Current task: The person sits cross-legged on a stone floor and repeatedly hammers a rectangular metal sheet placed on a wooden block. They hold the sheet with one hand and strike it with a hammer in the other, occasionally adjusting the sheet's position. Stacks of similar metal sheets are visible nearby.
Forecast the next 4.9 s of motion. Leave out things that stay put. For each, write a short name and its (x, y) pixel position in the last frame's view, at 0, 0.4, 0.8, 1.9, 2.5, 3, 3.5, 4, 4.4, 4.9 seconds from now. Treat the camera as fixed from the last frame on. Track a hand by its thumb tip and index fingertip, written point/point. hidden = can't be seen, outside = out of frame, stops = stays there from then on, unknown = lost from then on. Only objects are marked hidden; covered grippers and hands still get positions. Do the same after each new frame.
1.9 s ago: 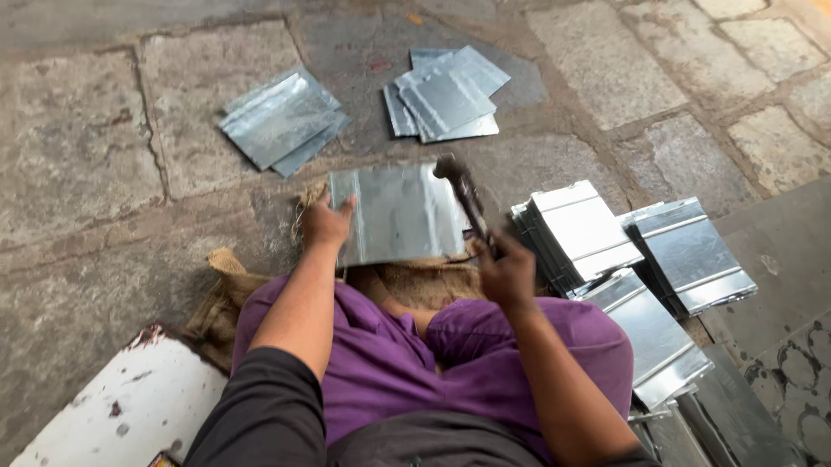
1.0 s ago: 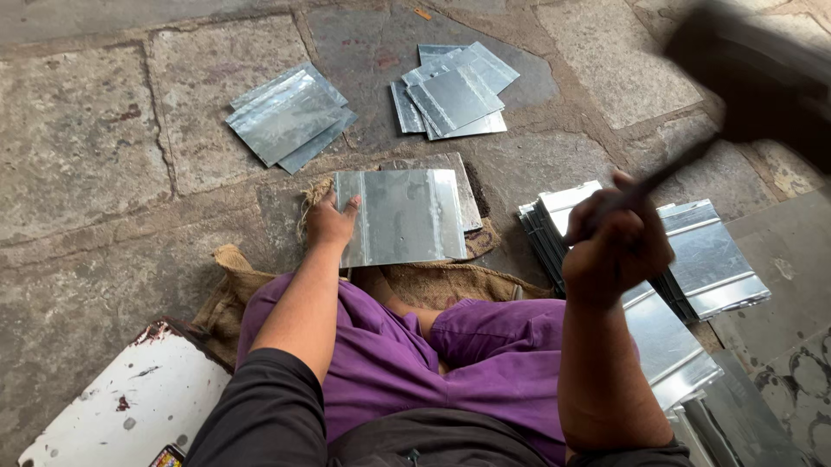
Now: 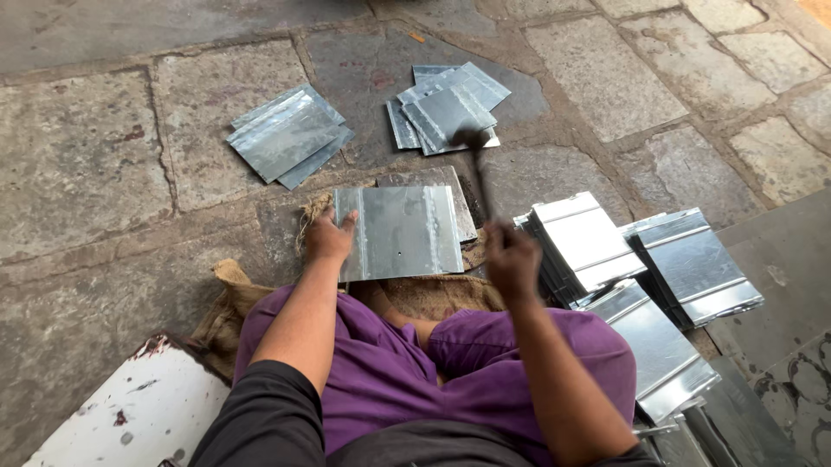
ball-peen hammer: (483, 184) (582, 212) (565, 157) (516, 188) (457, 231) (482, 220) (486, 237) (473, 247) (485, 236) (485, 236)
metal sheet with flattened ridges: (396, 232) (399, 237) (398, 238) (399, 235) (395, 232) (394, 230) (369, 226) (463, 81) (473, 115) (473, 115)
left hand: (356, 211)/(328, 205) (357, 215)/(329, 209) (358, 217)/(330, 211) (355, 214)/(333, 221) (349, 213)/(331, 222) (346, 211)/(332, 223) (301, 203)/(303, 212) (366, 67)/(362, 83) (341, 218)/(340, 216) (347, 218)/(343, 219)
right hand: (493, 226)/(486, 239) (531, 239)/(523, 228) (541, 220)/(534, 200) (507, 234)/(499, 238) (472, 257)/(471, 258) (486, 250)/(481, 249) (473, 264)/(477, 267) (461, 279)/(471, 259) (473, 251)/(483, 235) (684, 328)/(694, 341)

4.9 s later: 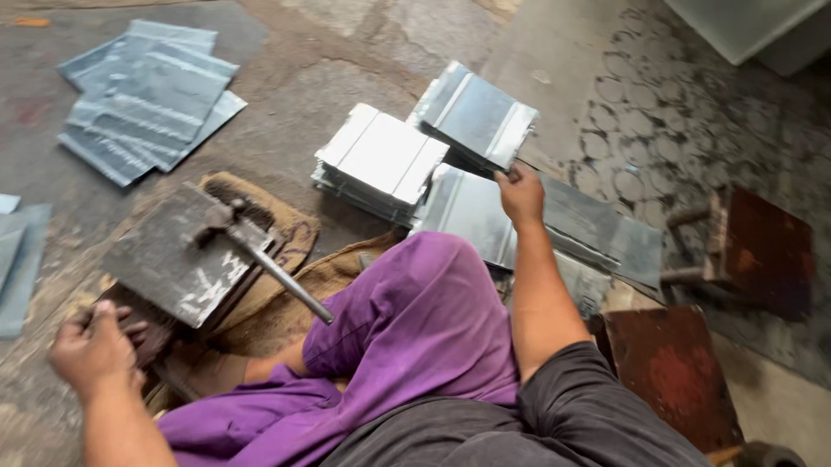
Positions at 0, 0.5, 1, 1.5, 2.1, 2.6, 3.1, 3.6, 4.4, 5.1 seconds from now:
ball-peen hammer: (255, 256) (255, 256) (255, 256) (255, 256) (255, 256) (301, 243) (302, 230) (406, 126) (259, 218) (286, 207)
metal sheet with two raised ridges: (467, 214) (467, 214) (478, 209) (457, 173) (119, 390) (159, 292) (156, 291) (155, 290) (161, 288) (159, 283)
left hand: (105, 302)/(103, 305) (98, 296)/(98, 299) (105, 291)/(104, 294) (124, 282)/(121, 283) (190, 279)/(246, 280) (68, 335)/(63, 334) (102, 304)/(80, 324) (103, 298)/(85, 318) (102, 297)/(88, 314) (91, 293)/(73, 314)
right hand: (498, 178)/(510, 181) (524, 202)/(525, 205) (530, 194)/(526, 196) (500, 155)/(496, 145) (308, 276)/(305, 280) (300, 241)/(305, 223) (308, 246)/(302, 227) (342, 173)/(337, 146) (286, 219)/(275, 213) (303, 223)/(303, 227)

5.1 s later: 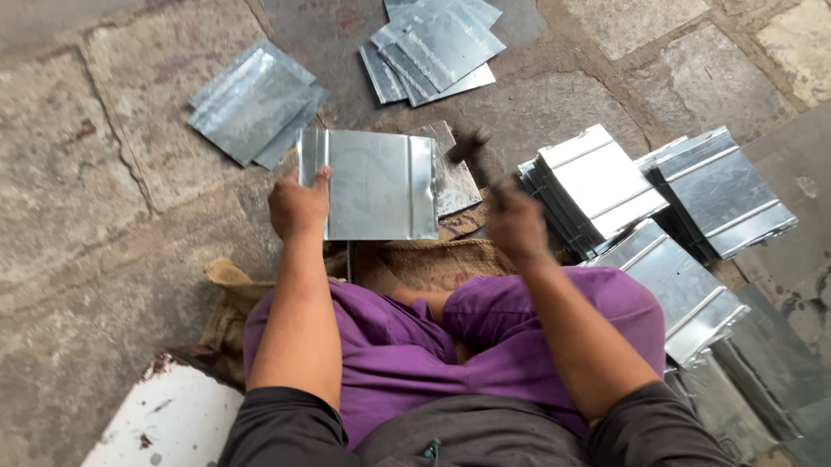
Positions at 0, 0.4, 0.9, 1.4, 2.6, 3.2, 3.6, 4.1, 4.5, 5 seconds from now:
ball-peen hammer: (486, 176) (735, 150) (660, 95) (504, 159) (528, 166) (477, 163) (503, 158) (460, 179) (468, 191) (488, 219)
metal sheet with two raised ridges: (367, 184) (367, 185) (366, 184) (360, 183) (364, 192) (364, 186) (355, 180) (352, 169) (353, 171) (353, 176)
left hand: (327, 167)/(306, 175) (328, 168)/(308, 178) (326, 169)/(308, 183) (318, 169)/(300, 184) (321, 175)/(309, 196) (323, 173)/(312, 191) (304, 174)/(298, 189) (304, 166)/(298, 185) (305, 168)/(296, 187) (316, 172)/(303, 178)
right hand: (494, 196)/(490, 199) (659, 146)/(661, 123) (635, 133)/(608, 158) (512, 188)/(511, 182) (523, 197)/(527, 188) (481, 190)/(487, 169) (504, 187)/(503, 181) (466, 198)/(467, 180) (472, 218)/(469, 199) (485, 210)/(477, 218)

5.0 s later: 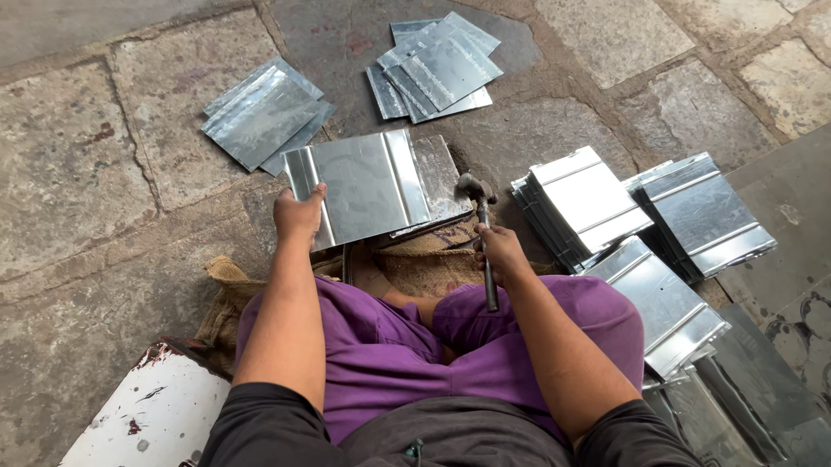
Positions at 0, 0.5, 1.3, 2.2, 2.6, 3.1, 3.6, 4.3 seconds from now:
ball-peen hammer: (486, 233) (492, 228) (463, 216) (589, 189) (512, 182) (499, 182) (481, 178) (526, 172)
metal sheet with two raised ridges: (357, 188) (387, 181) (377, 186) (355, 183) stops
left hand: (322, 183)/(310, 189) (323, 207)/(328, 172) (334, 193)/(325, 199) (317, 185)/(301, 188) (314, 185)/(301, 189) (314, 182)/(304, 187) (316, 183)/(304, 186) (317, 185)/(311, 189)
right hand: (482, 224)/(475, 232) (490, 219)/(487, 227) (465, 237)/(472, 214) (537, 216)/(541, 208) (498, 213)/(506, 194) (499, 214)/(508, 189) (481, 213)/(489, 188) (509, 203)/(522, 178)

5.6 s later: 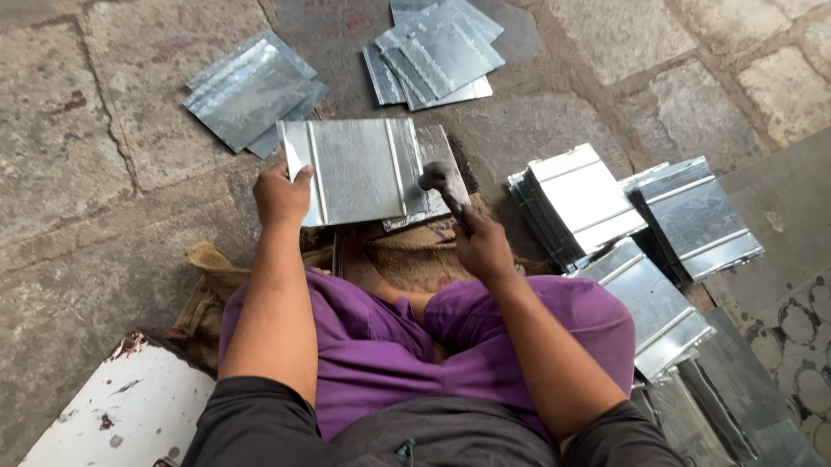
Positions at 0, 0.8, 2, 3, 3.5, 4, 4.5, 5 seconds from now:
ball-peen hammer: (453, 206) (527, 157) (523, 168) (513, 157) (499, 153) (481, 150) (480, 161) (462, 174)
metal sheet with two raised ridges: (355, 171) (357, 175) (357, 180) (361, 184) (361, 183) (360, 181) (363, 187) (361, 192)
right hand: (462, 216)/(467, 196) (512, 194)/(513, 184) (507, 192)/(506, 182) (507, 188)/(519, 166) (494, 182)/(502, 158) (479, 181)/(483, 163) (472, 181)/(477, 164) (462, 189)/(469, 171)

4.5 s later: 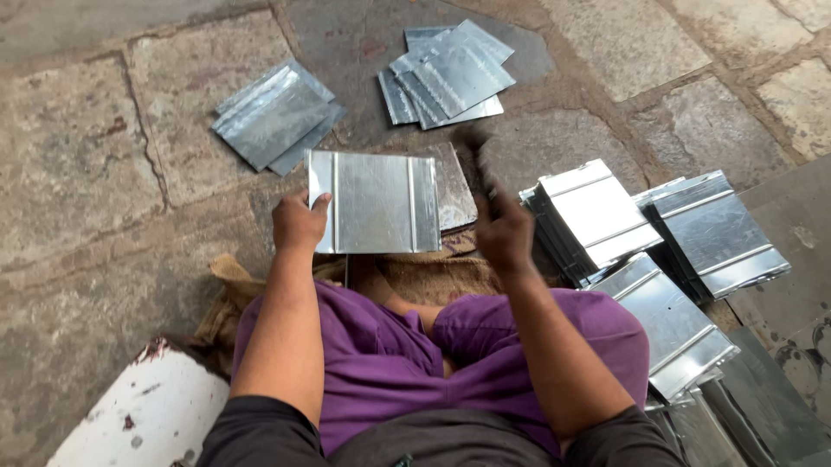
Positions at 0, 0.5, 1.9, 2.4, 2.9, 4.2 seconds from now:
ball-peen hammer: (486, 175) (469, 188) (504, 175) (502, 167) (484, 161) (478, 182)
right hand: (478, 195)/(483, 178) (469, 203)/(476, 185) (490, 191)/(492, 176) (491, 187)/(499, 167) (478, 184)/(478, 169) (478, 211)/(478, 202)

